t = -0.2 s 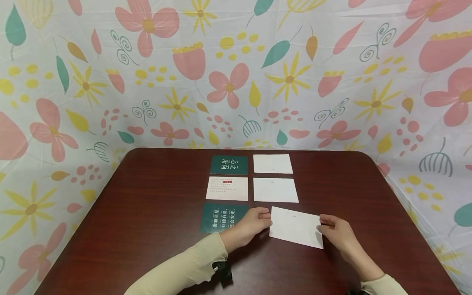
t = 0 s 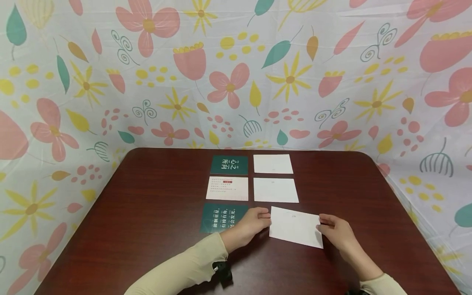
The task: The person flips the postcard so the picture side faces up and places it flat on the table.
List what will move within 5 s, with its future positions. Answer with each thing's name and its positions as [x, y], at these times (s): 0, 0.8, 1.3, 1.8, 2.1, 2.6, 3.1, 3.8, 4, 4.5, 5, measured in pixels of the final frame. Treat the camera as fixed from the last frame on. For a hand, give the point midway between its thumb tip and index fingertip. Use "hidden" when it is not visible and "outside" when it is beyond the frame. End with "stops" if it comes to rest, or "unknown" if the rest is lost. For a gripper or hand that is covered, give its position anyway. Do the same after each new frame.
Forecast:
postcard with teal front and white back: [296, 227] [287, 219] [282, 212] [281, 208] [282, 206] [280, 211] [280, 217] [280, 221] stops
left hand: [278, 217] [270, 211] [265, 206] [265, 205] [265, 203] [265, 205] [265, 209] [265, 215] [265, 215] [264, 219] [264, 223]
right hand: [326, 221] [319, 213] [315, 208] [314, 205] [315, 202] [313, 206] [311, 213] [309, 217] stops

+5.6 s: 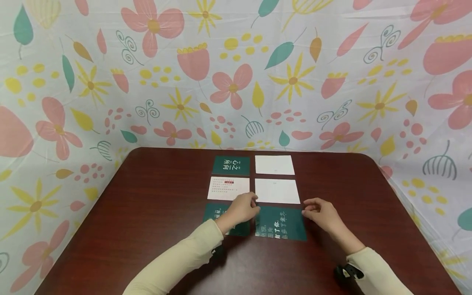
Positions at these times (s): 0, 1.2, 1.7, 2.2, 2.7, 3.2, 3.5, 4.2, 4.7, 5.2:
left hand: [266, 203] [265, 187] [263, 186] [261, 187] [261, 187] [262, 184] [263, 183] [263, 181] [262, 185] [264, 186]
right hand: [311, 208] [305, 192] [307, 191] [308, 189] [306, 187] [308, 184] [309, 183] [311, 183] [307, 183] [306, 183]

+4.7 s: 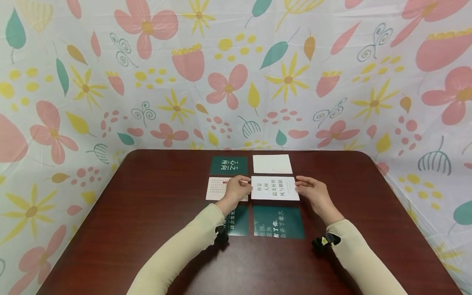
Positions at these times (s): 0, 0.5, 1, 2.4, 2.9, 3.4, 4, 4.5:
left hand: [259, 184] [262, 185] [262, 187] [263, 188] [264, 171] [261, 163] stops
right hand: [304, 181] [303, 181] [302, 186] [302, 186] [302, 171] [300, 162] stops

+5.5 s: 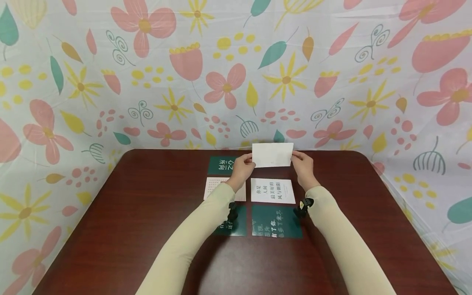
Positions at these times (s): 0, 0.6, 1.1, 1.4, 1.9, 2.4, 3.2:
white postcard with pale drawing: [272, 155] [274, 156] [271, 157] [270, 158] [268, 162] [268, 165] [268, 166]
left hand: [261, 158] [259, 155] [260, 158] [259, 161] [259, 165] [262, 170] [260, 173]
right hand: [301, 153] [305, 152] [301, 153] [299, 156] [294, 162] [293, 165] [291, 167]

